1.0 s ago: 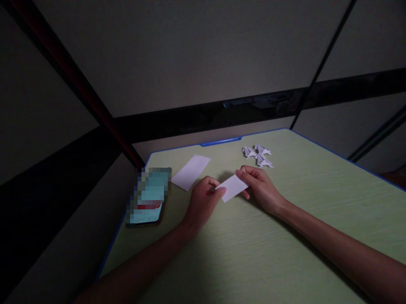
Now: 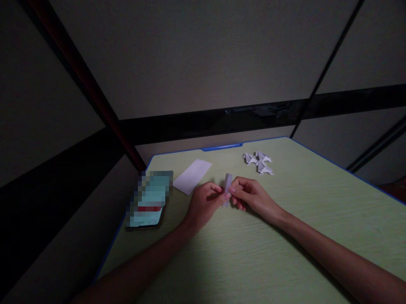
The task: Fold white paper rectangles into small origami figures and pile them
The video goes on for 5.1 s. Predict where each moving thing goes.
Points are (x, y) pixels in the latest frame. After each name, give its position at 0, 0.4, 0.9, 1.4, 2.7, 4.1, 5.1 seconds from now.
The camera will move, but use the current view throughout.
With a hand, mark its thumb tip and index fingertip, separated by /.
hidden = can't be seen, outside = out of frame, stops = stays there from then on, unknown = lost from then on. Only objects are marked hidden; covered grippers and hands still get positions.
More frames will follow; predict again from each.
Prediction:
small creased white paper sheet: (227, 187) (230, 187) (229, 186) (228, 189) (232, 221) (226, 204) (222, 216)
left hand: (229, 196)/(224, 195) (224, 188)/(221, 193) (231, 198)/(226, 193) (226, 197)/(224, 186) (229, 197)/(224, 189) (214, 182)/(215, 193) (219, 189)/(218, 196)
right hand: (227, 190)/(234, 196) (236, 183)/(245, 183) (231, 189)/(234, 195) (227, 194)/(225, 194) (229, 197)/(239, 193) (228, 197)/(231, 189) (232, 207)/(218, 194)

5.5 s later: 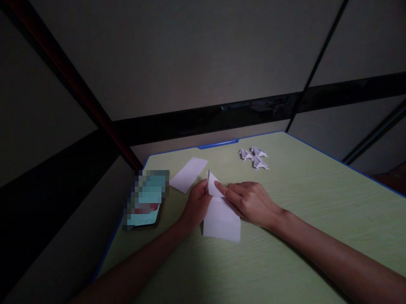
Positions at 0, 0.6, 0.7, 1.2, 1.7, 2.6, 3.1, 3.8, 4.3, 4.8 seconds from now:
small creased white paper sheet: (221, 212) (220, 212) (220, 213) (226, 228) (227, 233) (228, 227) (230, 223) (231, 224) (231, 223) (229, 219)
left hand: (220, 192)/(217, 193) (218, 184)/(213, 194) (219, 186)/(216, 194) (226, 195)/(223, 206) (229, 198)/(225, 210) (232, 202)/(229, 208) (234, 206)/(230, 209) (233, 204)/(231, 209) (233, 204)/(230, 210) (230, 199)/(229, 206)
right hand: (227, 197)/(215, 184) (226, 195)/(216, 188) (223, 200)/(216, 189) (223, 186)/(222, 186) (224, 186)/(227, 193) (228, 179)/(223, 188) (233, 175)/(225, 181) (233, 174)/(225, 180) (234, 175)/(227, 182) (223, 185)/(231, 190)

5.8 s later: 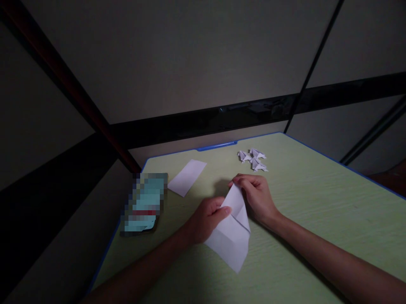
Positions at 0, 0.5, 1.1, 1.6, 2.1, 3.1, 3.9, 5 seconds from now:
small creased white paper sheet: (232, 229) (230, 226) (229, 223) (225, 217) (223, 214) (219, 203) (226, 217) (228, 228)
left hand: (235, 212)/(231, 220) (230, 206)/(229, 213) (230, 205)/(229, 211) (225, 200)/(223, 206) (222, 196)/(220, 202) (217, 190)/(215, 196) (225, 201)/(224, 209) (229, 208)/(229, 216)
right hand: (236, 179)/(232, 186) (226, 184)/(231, 191) (225, 183)/(237, 194) (224, 188)/(236, 199) (223, 191)/(234, 200) (225, 193)/(234, 199) (224, 192)/(233, 195) (230, 180)/(240, 193)

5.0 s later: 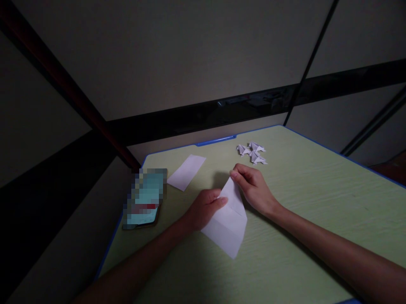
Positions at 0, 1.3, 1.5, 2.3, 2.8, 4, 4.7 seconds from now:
small creased white paper sheet: (228, 220) (218, 196) (216, 194) (223, 212) (221, 205) (223, 204) (225, 207)
left hand: (229, 200)/(228, 208) (214, 183)/(212, 190) (214, 182)/(213, 187) (222, 191)/(218, 199) (214, 186)/(212, 198) (215, 187)/(220, 193) (215, 190)/(221, 193)
right hand: (230, 173)/(239, 185) (219, 183)/(232, 192) (219, 183)/(237, 194) (228, 186)/(224, 187) (228, 184)/(223, 185) (225, 189)/(224, 183) (228, 190)/(225, 187)

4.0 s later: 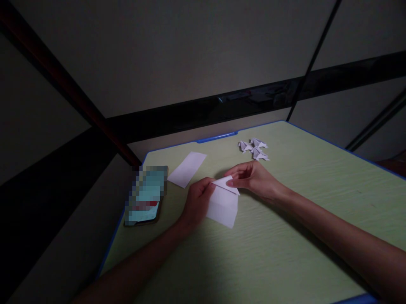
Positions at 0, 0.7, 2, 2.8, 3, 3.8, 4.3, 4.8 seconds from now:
small creased white paper sheet: (223, 201) (226, 204) (223, 201) (224, 206) (222, 205) (223, 210) (222, 214) (220, 209)
left hand: (216, 184)/(220, 190) (215, 187)/(221, 190) (219, 182)/(218, 192) (224, 189)/(220, 197) (223, 185)/(219, 196) (223, 185)/(213, 196) (215, 181)/(211, 194) (216, 178)/(202, 196)
right hand: (226, 185)/(225, 179) (229, 187)/(226, 184) (230, 185)/(232, 186) (228, 190)/(235, 189) (223, 184)/(231, 184) (224, 190)/(231, 194) stops

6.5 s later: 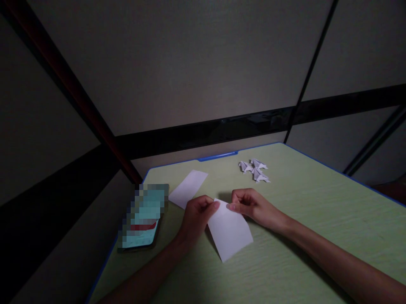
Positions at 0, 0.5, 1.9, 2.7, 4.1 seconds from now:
small creased white paper sheet: (228, 229) (234, 212) (221, 214) stops
left hand: (219, 203)/(214, 214) (224, 209)/(217, 214) (214, 196)/(213, 210) (215, 197)/(209, 212) (218, 199)/(218, 215)
right hand: (227, 206)/(239, 210) (229, 200)/(237, 195) (233, 215)/(212, 200) (233, 215)/(213, 204) (233, 214)/(216, 209)

